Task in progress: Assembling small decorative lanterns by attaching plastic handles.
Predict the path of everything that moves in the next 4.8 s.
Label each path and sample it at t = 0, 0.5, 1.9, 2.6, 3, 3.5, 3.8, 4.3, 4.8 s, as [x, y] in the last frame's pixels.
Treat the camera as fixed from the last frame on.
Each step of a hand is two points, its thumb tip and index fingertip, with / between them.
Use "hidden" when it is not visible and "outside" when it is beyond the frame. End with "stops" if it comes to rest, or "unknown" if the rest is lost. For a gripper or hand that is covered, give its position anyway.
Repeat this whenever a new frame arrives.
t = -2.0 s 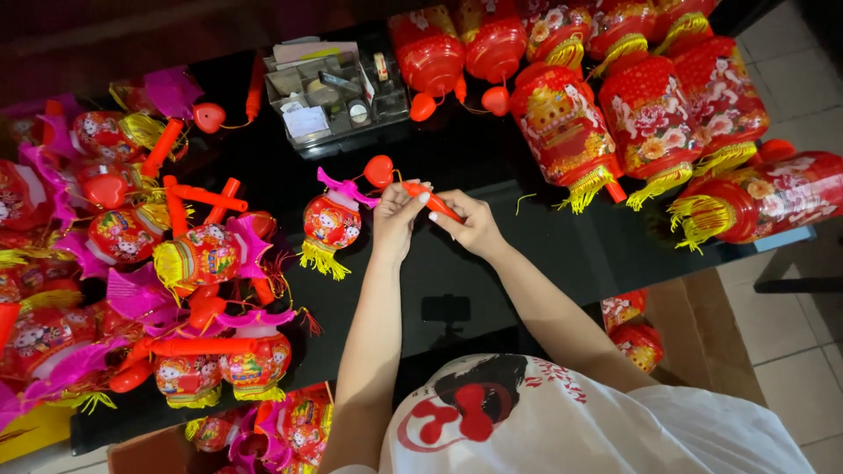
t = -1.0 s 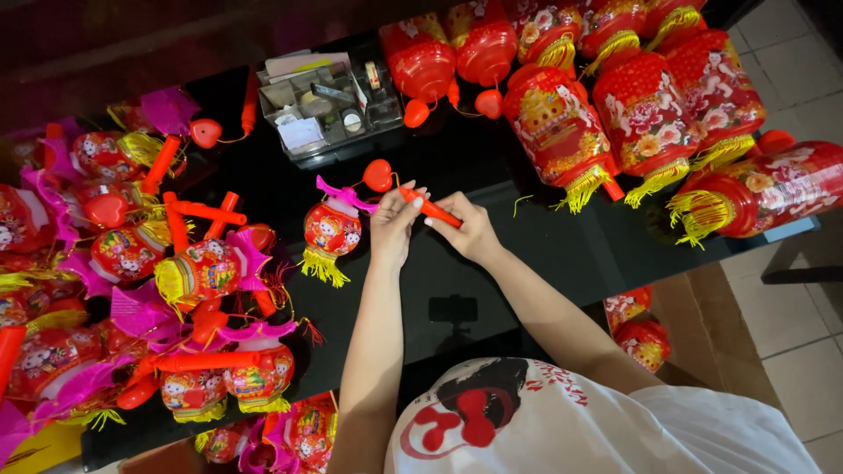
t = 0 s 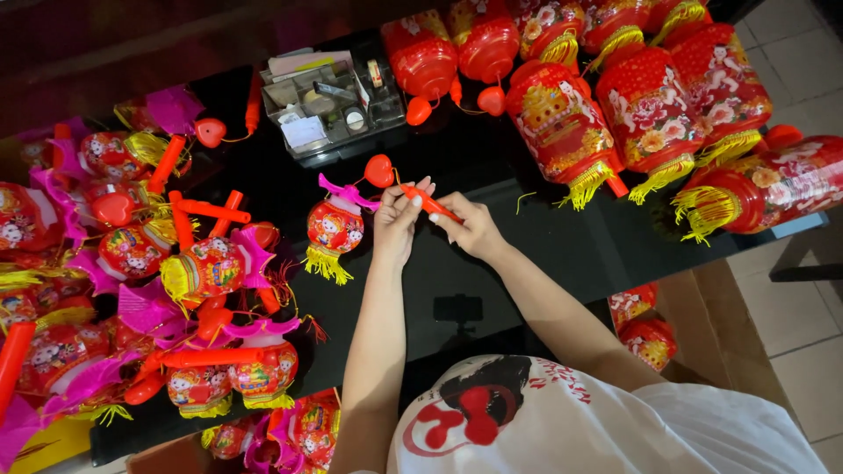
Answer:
red plastic tube handle: [432, 205] [435, 204] [435, 205] [437, 204] [449, 220] [444, 224] stops
left hand: [422, 198]/[415, 183] [422, 198]/[419, 180] [429, 202]/[423, 183] [430, 203]/[425, 182] [432, 212]/[429, 190] stops
right hand: [436, 217]/[434, 210] [435, 215]/[434, 202] [437, 216]/[432, 209] [438, 219]/[438, 208] [451, 209]/[435, 221] [436, 223]/[433, 224] [440, 207]/[435, 245] [438, 210]/[423, 213] [439, 210]/[421, 207]

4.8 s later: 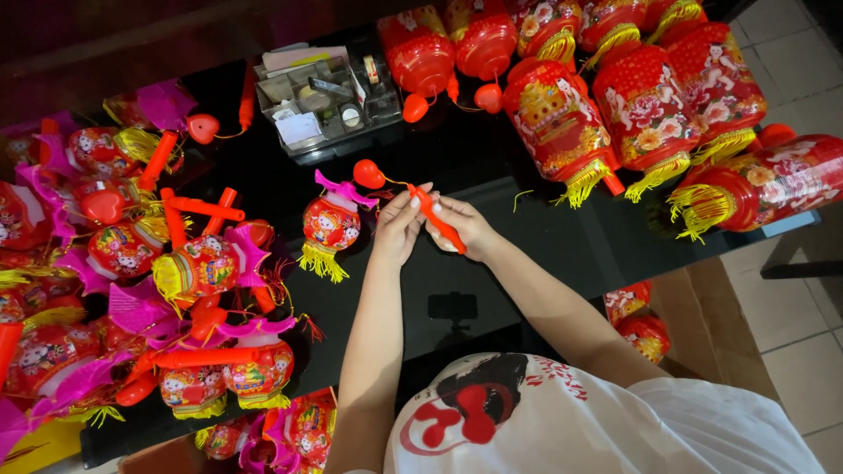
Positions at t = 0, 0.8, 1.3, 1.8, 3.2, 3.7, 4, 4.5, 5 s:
small round red lantern with magenta top and yellow tassel: [332, 222] [340, 214] [373, 213] [385, 211] stops
red plastic tube handle: [439, 220] [455, 197] stops
left hand: [417, 200]/[427, 185] [377, 223]/[370, 215] [392, 210]/[354, 192] [372, 207]/[365, 194] [363, 207]/[363, 196] stops
right hand: [434, 208]/[417, 205] [453, 183]/[439, 183] [464, 169]/[436, 169] [464, 166]/[437, 181] [453, 176]/[438, 180] stops

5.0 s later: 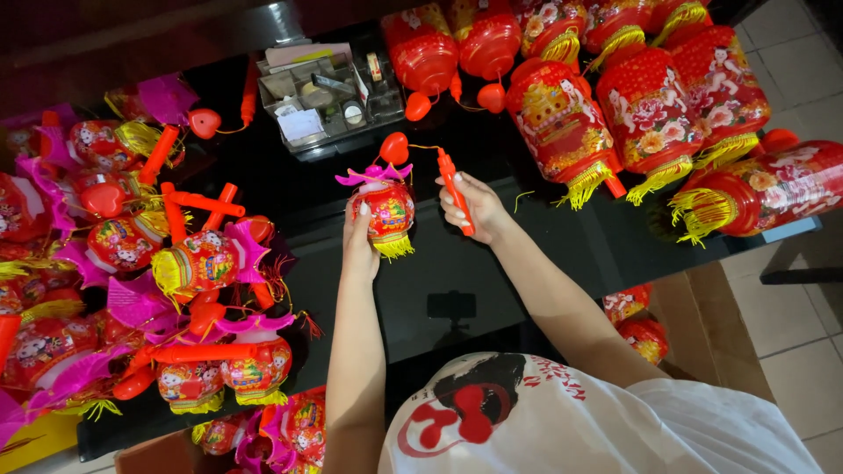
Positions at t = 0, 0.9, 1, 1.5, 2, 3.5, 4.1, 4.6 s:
small round red lantern with magenta top and yellow tassel: [383, 211] [385, 211] [385, 211] [383, 211] [420, 229] [398, 262] [366, 256] [366, 256]
red plastic tube handle: [456, 192] [457, 192] [457, 192] [454, 195] [447, 209] [451, 223] [457, 214] [439, 204]
left hand: [365, 204]/[365, 192] [365, 207]/[365, 193] [364, 207]/[365, 193] [364, 205]/[364, 191] [431, 245]/[393, 193] [391, 250]/[362, 244] [449, 212]/[441, 198] [417, 200]/[413, 188]
right hand: [454, 175]/[440, 180] [457, 171]/[440, 181] [456, 171]/[440, 181] [450, 181]/[438, 182] [448, 211]/[438, 193] [448, 206]/[429, 203] [460, 213]/[443, 195] [457, 204]/[441, 196]

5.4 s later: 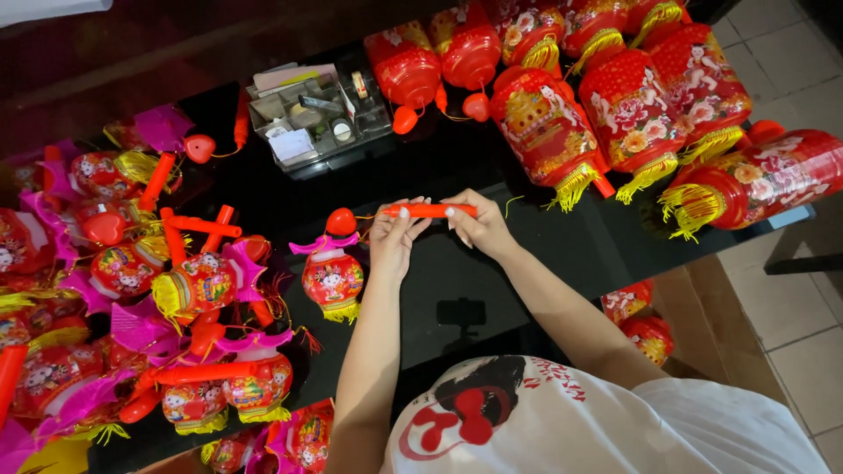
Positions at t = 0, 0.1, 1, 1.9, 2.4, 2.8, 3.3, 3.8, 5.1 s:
red plastic tube handle: [431, 211] [429, 212] [425, 209] [423, 209] [424, 209] [424, 210] [422, 211] [421, 213] [401, 242]
left hand: [404, 210]/[406, 202] [403, 209]/[405, 202] [398, 208]/[402, 199] [396, 206]/[400, 198] [395, 206]/[401, 198] [395, 206]/[400, 199] [391, 205]/[398, 198] [389, 203]/[399, 198] [361, 200]/[380, 198]
right hand: [449, 210]/[442, 205] [447, 213]/[441, 207] [444, 213]/[443, 199] [442, 211]/[439, 199] [441, 214]/[439, 201] [443, 213]/[439, 207] [435, 221]/[436, 202] [432, 224]/[437, 209] [415, 266]/[408, 261]

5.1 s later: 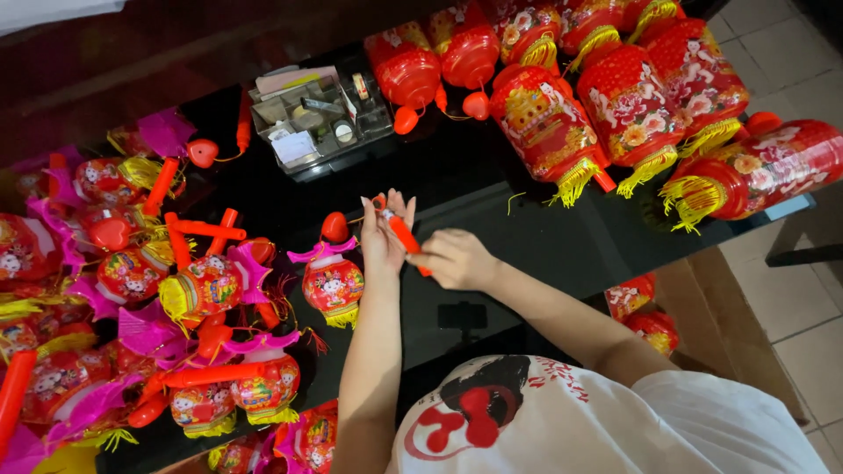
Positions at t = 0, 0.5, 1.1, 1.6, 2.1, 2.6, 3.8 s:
red plastic tube handle: [406, 240] [392, 235] [377, 222] [433, 174] [434, 249] hidden [451, 203]
blue and white battery: hidden hidden hidden [400, 214] [409, 205] [431, 194] [450, 186]
blue and white battery: hidden hidden hidden [396, 228] [406, 226] [436, 203] [427, 218]
left hand: [365, 199]/[384, 197] [367, 198]/[386, 197] [370, 198]/[382, 203] [385, 198]/[401, 199] [388, 196]/[399, 191] [387, 193]/[395, 192] [392, 199]/[398, 194]
right hand: [421, 262]/[414, 257] [382, 244]/[379, 232] [362, 227]/[368, 218] [446, 145]/[438, 150] [405, 218]/[403, 208] [426, 204]/[425, 185] [469, 194]/[458, 183]

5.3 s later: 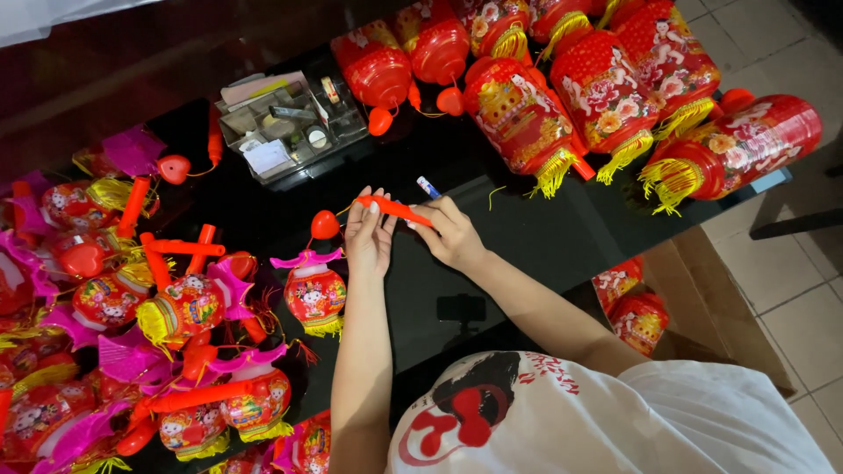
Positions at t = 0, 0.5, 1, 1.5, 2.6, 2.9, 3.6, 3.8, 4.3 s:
red plastic tube handle: [398, 211] [402, 217] [403, 213] [403, 216] [405, 214] [404, 215] [400, 213] [406, 216] [415, 220]
left hand: [375, 206]/[368, 189] [374, 207]/[371, 193] [371, 206]/[368, 191] [376, 208]/[370, 190] [383, 210]/[375, 191] [383, 211]/[375, 193] [389, 213]/[379, 192] [389, 215]/[378, 193] [412, 230]/[392, 198]

